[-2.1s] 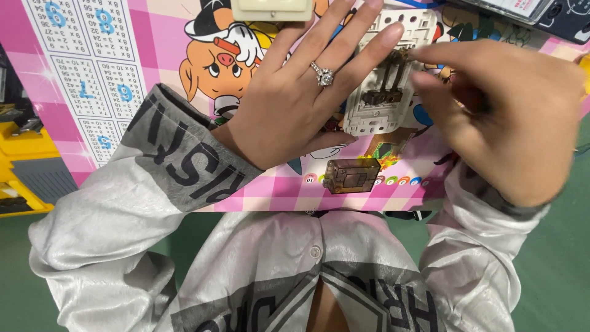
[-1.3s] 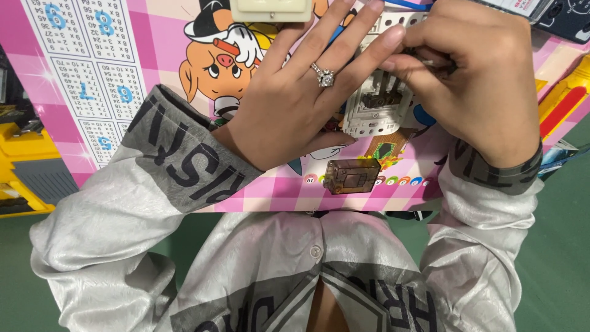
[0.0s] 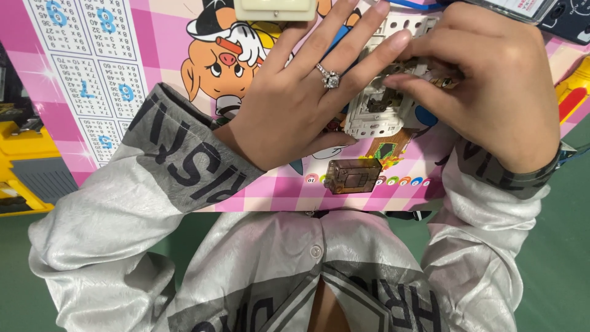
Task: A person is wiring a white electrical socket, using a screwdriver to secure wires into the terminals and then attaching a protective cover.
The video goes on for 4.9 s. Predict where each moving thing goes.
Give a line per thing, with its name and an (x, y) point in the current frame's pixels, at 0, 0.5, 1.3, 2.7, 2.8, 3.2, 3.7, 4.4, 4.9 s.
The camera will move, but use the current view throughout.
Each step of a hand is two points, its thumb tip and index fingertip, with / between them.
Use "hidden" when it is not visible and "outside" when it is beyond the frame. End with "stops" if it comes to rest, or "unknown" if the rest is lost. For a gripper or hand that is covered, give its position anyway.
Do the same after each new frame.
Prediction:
green-handled screwdriver: hidden hidden hidden (431, 103) (456, 120) outside outside (511, 92) (465, 98)
white socket base with metal contacts: (387, 77) (387, 76) (387, 79) (392, 78) (395, 78) (416, 96) (416, 96) (382, 91) (382, 92)
left hand: (391, 155)/(400, 37) (386, 154)/(401, 38) (390, 154)/(401, 41) (356, 146)/(380, 53) (363, 149)/(377, 59) (530, 191)/(538, 137) (525, 165)/(513, 179) (355, 146)/(381, 67) (358, 151)/(383, 72)
right hand: (386, 72)/(405, 56) (390, 64)/(404, 57) (389, 63)/(412, 73) (413, 66)/(403, 50) (451, 79)/(440, 49) unknown

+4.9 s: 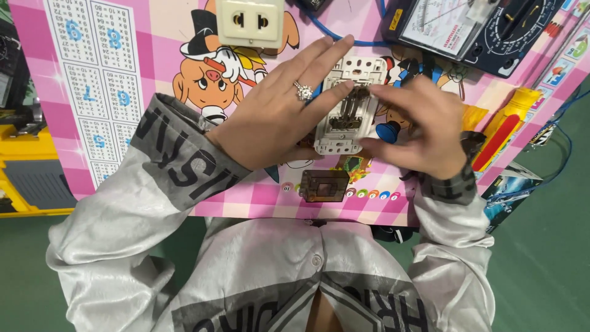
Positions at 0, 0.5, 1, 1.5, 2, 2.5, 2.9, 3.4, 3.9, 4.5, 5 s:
green-handled screwdriver: (418, 112) (389, 116) (389, 117) (396, 115) (391, 116) (393, 116) (479, 126) (421, 99) (420, 94) (414, 90) (432, 95)
right hand: (367, 131)/(377, 89) (340, 127)/(357, 86) (340, 129)/(359, 88) (350, 133)/(367, 88) (338, 140)/(360, 88) (340, 133)/(361, 91) (518, 138)/(460, 123) (477, 101)/(417, 112) (484, 98)/(421, 108) (465, 95)/(409, 108) (496, 105)/(431, 111)

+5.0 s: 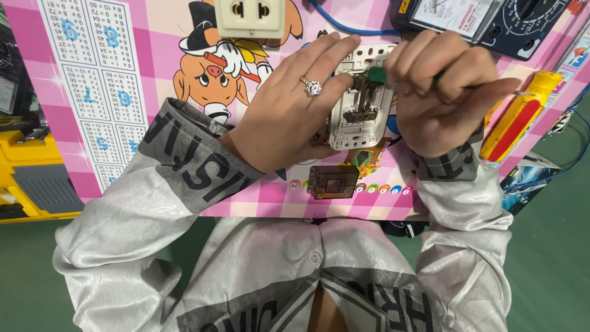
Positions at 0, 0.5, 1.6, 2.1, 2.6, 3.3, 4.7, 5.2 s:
green-handled screwdriver: (442, 84) (437, 90) (412, 143) (454, 145) (401, 98) (398, 100) (391, 110) (412, 105)
left hand: (339, 156)/(347, 82) (342, 159)/(355, 76) (337, 156)/(356, 77) (333, 157)/(355, 78) (335, 157)/(357, 68) (337, 157)/(354, 68) (342, 157)/(359, 71) (335, 152)/(353, 85)
right hand: (513, 91)/(442, 101) (507, 100)/(436, 111) (385, 136)/(392, 138) (451, 131)/(432, 152) (350, 121)/(374, 76) (350, 118)/(370, 75) (344, 116)/(385, 95) (365, 122)/(382, 70)

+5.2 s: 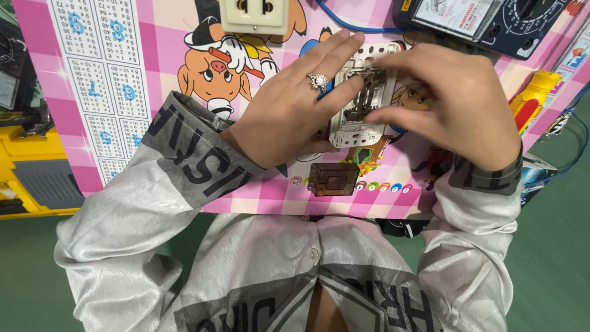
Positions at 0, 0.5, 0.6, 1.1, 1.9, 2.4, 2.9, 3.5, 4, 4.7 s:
green-handled screwdriver: (414, 103) (446, 95) (445, 102) (433, 103) (439, 106) (433, 104) (453, 103) hidden hidden hidden
left hand: (336, 150)/(356, 83) (338, 155)/(359, 80) (339, 156)/(367, 75) (339, 159)/(380, 63) (339, 158)/(376, 55) (338, 159)/(377, 55) (339, 154)/(381, 64) (342, 149)/(372, 84) (337, 153)/(366, 88) (372, 126)/(373, 83)
right hand: (367, 120)/(385, 68) (504, 92)/(438, 117) (505, 98)/(443, 128) (456, 95)/(431, 122) (452, 103)/(425, 131) (448, 100)/(423, 129) (493, 91)/(448, 124) (367, 128)/(383, 80) (372, 128)/(387, 83) (373, 132)/(387, 79)

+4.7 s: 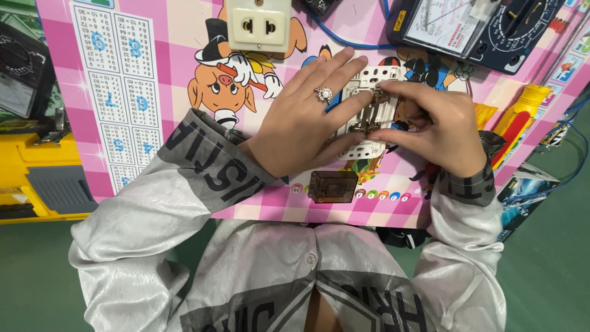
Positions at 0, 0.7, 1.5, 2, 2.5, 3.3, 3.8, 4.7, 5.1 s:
green-handled screwdriver: hidden (425, 117) (417, 148) (411, 170) (432, 173) (414, 173) hidden hidden hidden
left hand: (369, 134)/(369, 95) (367, 136)/(367, 101) (342, 172)/(373, 103) (341, 169)/(379, 101) (338, 169)/(380, 101) (340, 170)/(377, 99) (351, 166)/(377, 98) (367, 134)/(369, 96) (368, 146)/(370, 97)
right hand: (371, 140)/(383, 91) (377, 140)/(383, 95) (421, 132)/(427, 99) (413, 165)/(413, 181) (401, 163)/(413, 185) (411, 167)/(408, 188) (390, 150)/(406, 104) (376, 139)/(387, 96) (382, 145)/(392, 95)

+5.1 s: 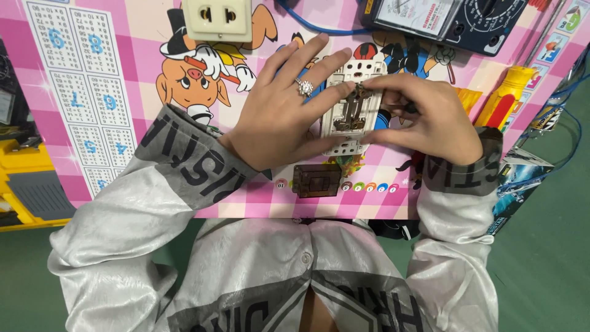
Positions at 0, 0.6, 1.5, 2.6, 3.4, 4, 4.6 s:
green-handled screwdriver: hidden (408, 161) (377, 155) hidden hidden (439, 99) (425, 109)
left hand: (349, 137)/(347, 86) (329, 161)/(359, 88) (326, 162)/(357, 89) (331, 162)/(357, 87) (345, 132)/(347, 92) (338, 133)/(346, 91) (333, 165)/(363, 79)
right hand: (363, 136)/(371, 84) (461, 167)/(411, 179) (383, 160)/(366, 153) (426, 116)/(443, 117) (348, 135)/(365, 94) (427, 101)/(446, 63) (326, 208)/(328, 190)

